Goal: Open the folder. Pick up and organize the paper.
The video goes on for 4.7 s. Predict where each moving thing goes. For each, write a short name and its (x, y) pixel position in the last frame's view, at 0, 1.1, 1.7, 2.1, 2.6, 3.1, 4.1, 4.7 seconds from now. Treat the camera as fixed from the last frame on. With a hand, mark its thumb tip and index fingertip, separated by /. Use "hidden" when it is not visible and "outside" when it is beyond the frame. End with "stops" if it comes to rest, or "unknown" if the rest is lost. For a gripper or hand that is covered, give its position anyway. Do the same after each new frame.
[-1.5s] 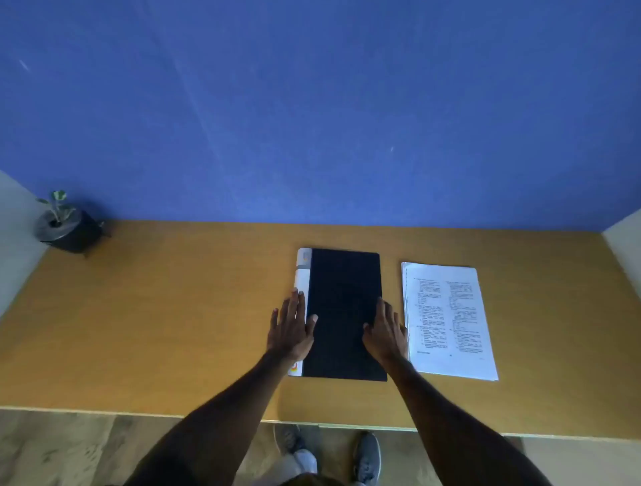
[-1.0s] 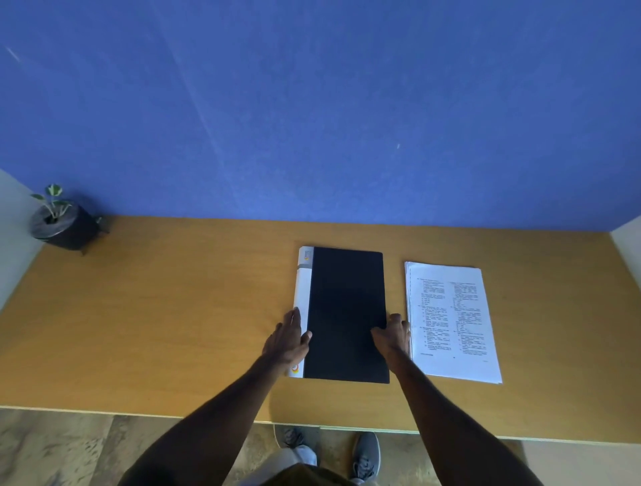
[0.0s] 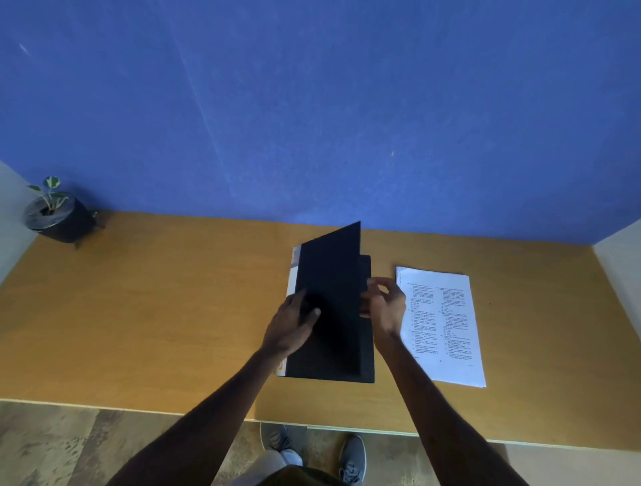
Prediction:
black folder with white spine: (327, 311) (280, 312) (284, 312) (279, 310) stops
left hand: (319, 308)/(307, 287) (200, 287)/(189, 281) (220, 297)/(201, 279) (284, 309)/(275, 279) (292, 313)/(277, 283) (294, 316)/(279, 282) (286, 279)/(292, 280) (281, 291)/(294, 259)
right hand: (372, 284)/(369, 282) (244, 345)/(247, 308) (257, 333)/(258, 301) (325, 319)/(331, 291) (328, 331)/(335, 297) stops

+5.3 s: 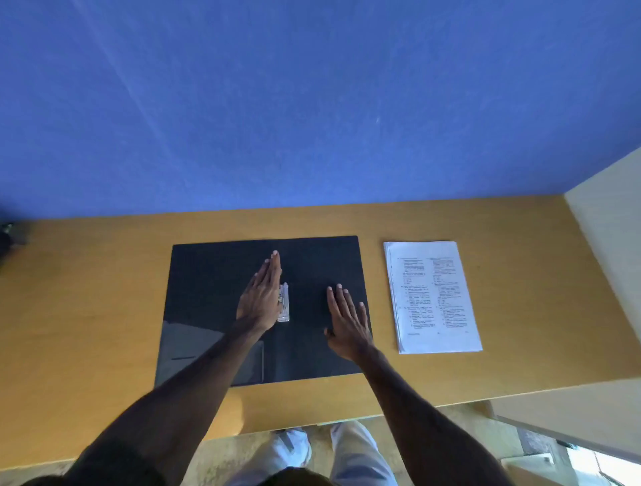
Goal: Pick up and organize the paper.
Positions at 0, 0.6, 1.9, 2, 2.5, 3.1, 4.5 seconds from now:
stack of printed paper: (431, 296) (431, 296) (436, 298) (436, 298) (443, 284) (466, 253) (460, 265)
left hand: (275, 292)/(273, 251) (384, 310)/(383, 284) (432, 320)/(407, 289) (433, 319)/(406, 289) (430, 285)/(416, 278) (451, 257)/(448, 245) (436, 256)/(429, 248)
right hand: (329, 326)/(333, 285) (448, 316)/(458, 284) (480, 302)/(481, 289) (473, 298)/(469, 293) (483, 287)/(476, 277) (503, 262)/(498, 251) (513, 256)/(504, 251)

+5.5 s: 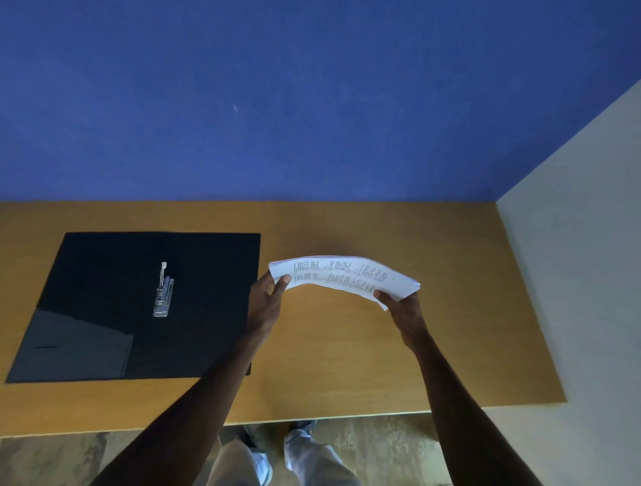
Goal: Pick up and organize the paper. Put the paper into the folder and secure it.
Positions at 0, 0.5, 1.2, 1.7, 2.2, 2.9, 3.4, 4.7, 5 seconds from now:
stack of printed paper: (342, 275) (341, 267) (319, 280) (256, 272) (204, 299) (198, 303) stops
left hand: (288, 276)/(292, 268) (282, 254)/(286, 254) (263, 239)/(266, 241) (211, 280)/(203, 270) (158, 322)/(166, 308) (152, 326)/(157, 313) (151, 327)/(155, 313) (147, 330)/(156, 310) (150, 333)/(155, 309)
right hand: (379, 296)/(383, 280) (384, 283)/(382, 271) (331, 261)/(327, 258) (284, 268)/(281, 267) (226, 298)/(230, 297) (219, 304)/(223, 302) (217, 305)/(221, 303) (232, 317)/(243, 301) (234, 314)/(243, 300)

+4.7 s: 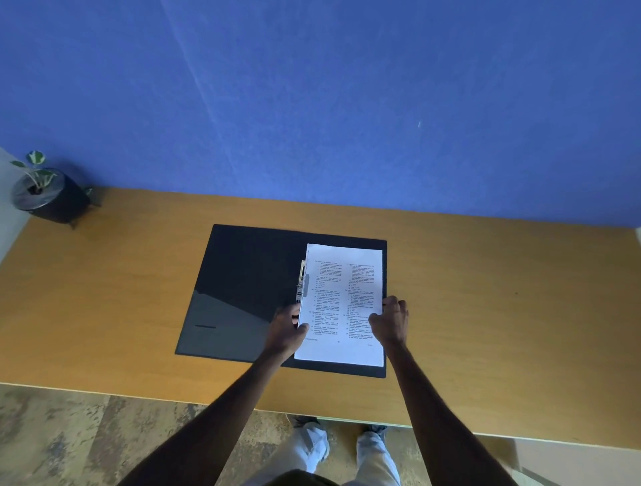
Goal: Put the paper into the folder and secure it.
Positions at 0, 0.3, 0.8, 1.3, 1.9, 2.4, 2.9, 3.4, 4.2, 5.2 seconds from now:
left hand: (304, 324)/(306, 305) (305, 327)/(304, 305) (305, 327)/(302, 306) (291, 349)/(278, 340) (305, 357)/(292, 334) (312, 373)/(311, 372) (342, 362)/(342, 360) (340, 355)/(339, 357) (296, 331)/(285, 317) (287, 321)/(282, 302)
right hand: (381, 321)/(386, 306) (383, 319)/(385, 306) (385, 316)/(384, 305) (389, 305)/(383, 300) (392, 312)/(386, 311) (375, 274)/(370, 258) (358, 257)/(347, 244) (356, 256)/(346, 243) (393, 301)/(387, 286) (373, 298)/(374, 278)

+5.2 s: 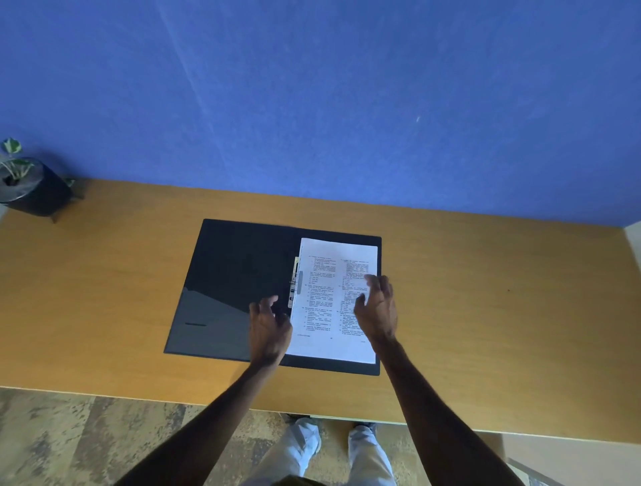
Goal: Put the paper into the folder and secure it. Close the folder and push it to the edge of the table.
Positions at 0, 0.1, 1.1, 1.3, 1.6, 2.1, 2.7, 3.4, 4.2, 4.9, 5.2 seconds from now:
left hand: (280, 319)/(275, 300) (277, 311)/(274, 291) (284, 272)/(293, 250) (287, 269)/(293, 252) (289, 272)/(295, 271) (290, 288)/(292, 284) (296, 297)/(264, 268) (249, 291)/(223, 272) (186, 294)/(180, 282) (172, 288)/(168, 272) (169, 281)/(177, 270)
right hand: (368, 296)/(369, 275) (343, 301)/(345, 273) (320, 315)/(326, 277) (321, 315)/(326, 277) (321, 314)/(327, 277) (321, 314)/(327, 277) (321, 313)/(327, 277) (316, 301)/(319, 273) (246, 313)/(242, 275) (249, 313)/(243, 275) (246, 321)/(244, 276)

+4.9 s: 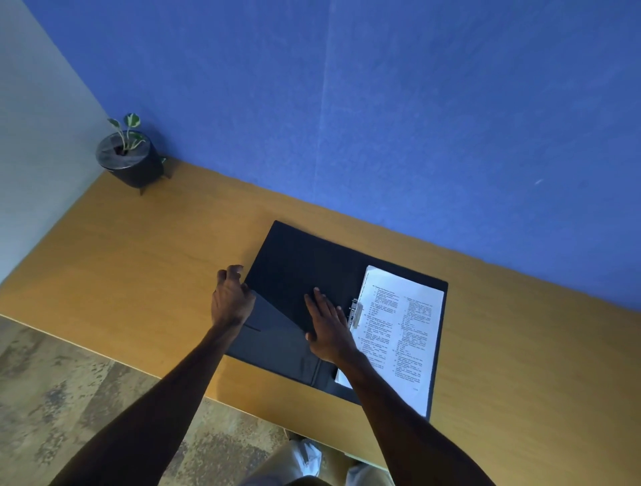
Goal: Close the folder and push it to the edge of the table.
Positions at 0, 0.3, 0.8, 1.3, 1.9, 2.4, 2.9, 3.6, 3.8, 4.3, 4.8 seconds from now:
black folder with white spine: (340, 316) (339, 316) (381, 349) (407, 343) (397, 339) (395, 339) (395, 340) (401, 342) (381, 327) (295, 286) (249, 256)
left hand: (241, 287)/(240, 270) (246, 282)/(252, 271) (346, 303)/(347, 311) (397, 361)/(393, 324) (383, 368)/(388, 332) (360, 340)/(351, 305) (359, 339)/(356, 325) (369, 345)/(354, 324) (348, 331)/(333, 311) (248, 283)/(250, 270) (203, 248)/(208, 239)
right hand: (310, 331)/(310, 291) (309, 340)/(314, 294) (361, 324)/(355, 311) (448, 354)/(447, 341) (419, 375)/(438, 342) (429, 375)/(448, 346) (420, 385)/(440, 352) (455, 356)/(456, 346) (441, 339)/(432, 331) (346, 298)/(344, 291) (293, 266)/(298, 259)

